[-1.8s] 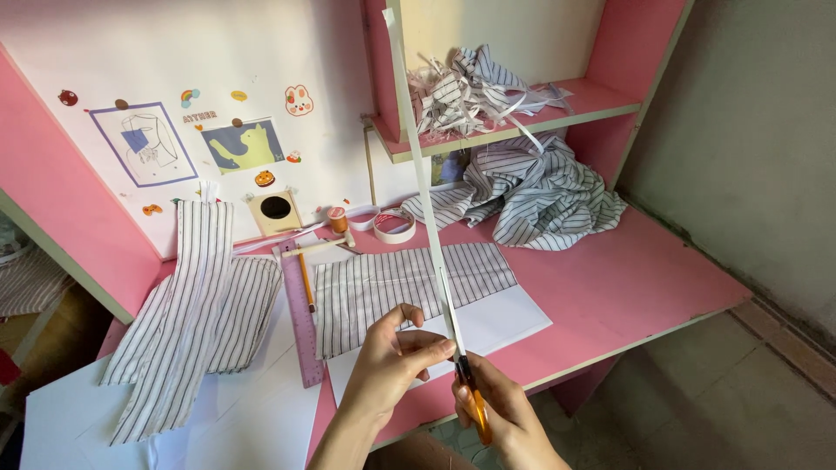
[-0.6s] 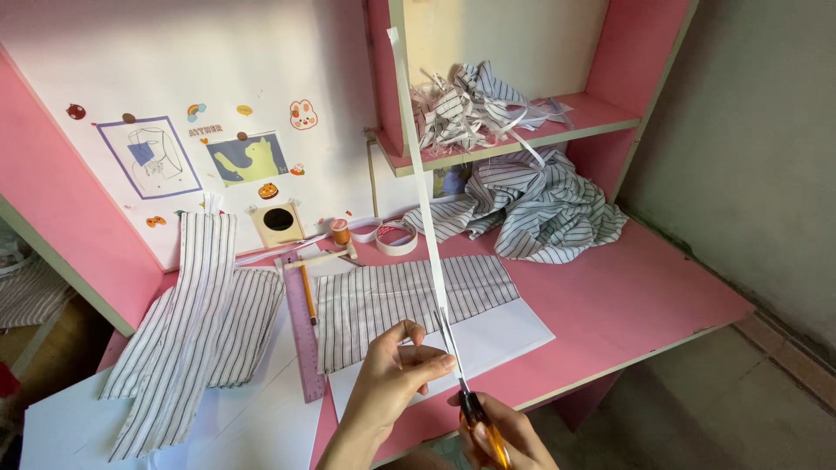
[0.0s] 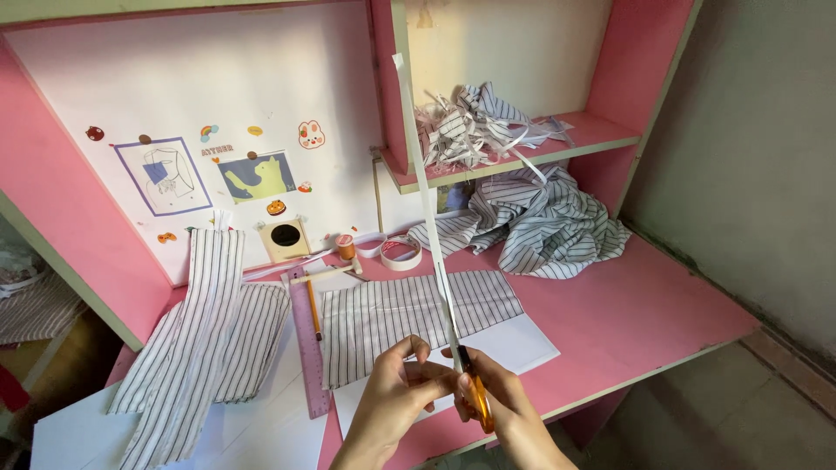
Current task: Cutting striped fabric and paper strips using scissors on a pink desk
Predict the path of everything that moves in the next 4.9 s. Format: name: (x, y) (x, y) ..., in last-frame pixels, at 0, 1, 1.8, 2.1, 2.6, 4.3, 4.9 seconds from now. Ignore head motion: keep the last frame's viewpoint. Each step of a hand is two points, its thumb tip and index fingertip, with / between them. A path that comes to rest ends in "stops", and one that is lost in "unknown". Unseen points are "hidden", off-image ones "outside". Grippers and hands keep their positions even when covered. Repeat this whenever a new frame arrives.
orange-handled scissors: (464, 358) (459, 344) (459, 345) (460, 361) (464, 368) (493, 169) outside
long white tape strip: (431, 228) (430, 224) (427, 225) (420, 238) (428, 266) (369, 122) (351, 114)
left hand: (459, 378)/(421, 365) (461, 379)/(421, 366) (449, 378)/(414, 370) (459, 391)/(422, 378) (424, 357)/(434, 373) (357, 111)/(345, 157) (353, 190)/(355, 206)
right hand: (458, 373)/(440, 375) (452, 358)/(435, 343) (451, 365)/(435, 346) (457, 376)/(432, 364) (462, 395)/(446, 362) (469, 177)/(474, 174) (359, 9)/outside

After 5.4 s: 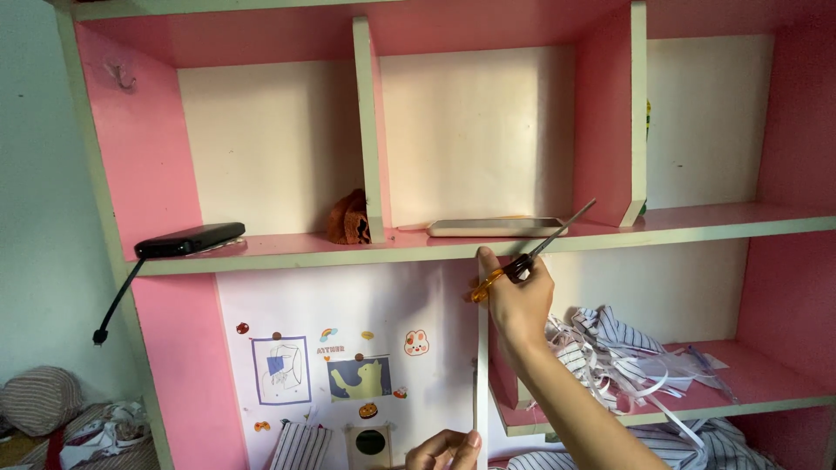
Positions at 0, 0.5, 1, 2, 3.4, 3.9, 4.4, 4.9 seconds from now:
orange-handled scissors: (526, 258) (580, 333) outside outside outside outside outside outside
long white tape strip: (482, 372) (489, 392) (499, 388) (489, 396) (501, 398) (498, 402) (498, 410) (502, 401)
left hand: (477, 432)/(478, 449) (492, 452)/(492, 442) (508, 466)/(501, 437) (496, 465)/(486, 427) outside outside outside outside
right hand: (485, 247)/(501, 267) (527, 348)/(558, 355) outside outside outside outside outside outside

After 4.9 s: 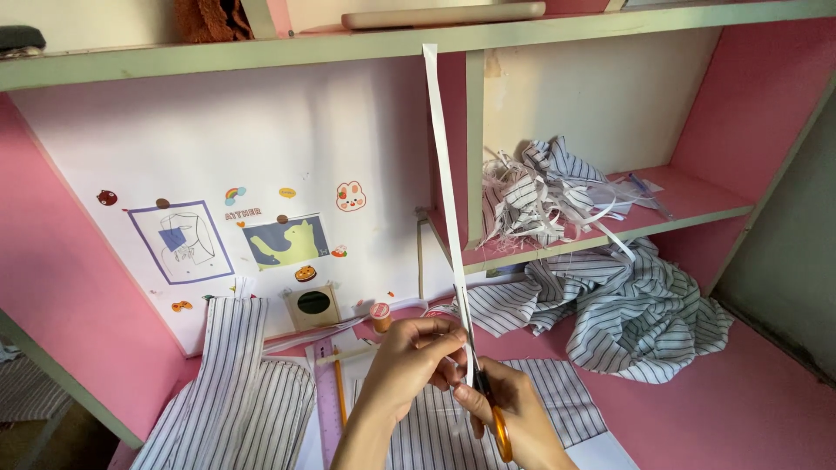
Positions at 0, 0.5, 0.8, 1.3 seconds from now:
right hand: (452, 389)/(452, 389) (450, 392)/(457, 391) (453, 396)/(462, 397) (452, 402)/(466, 403)

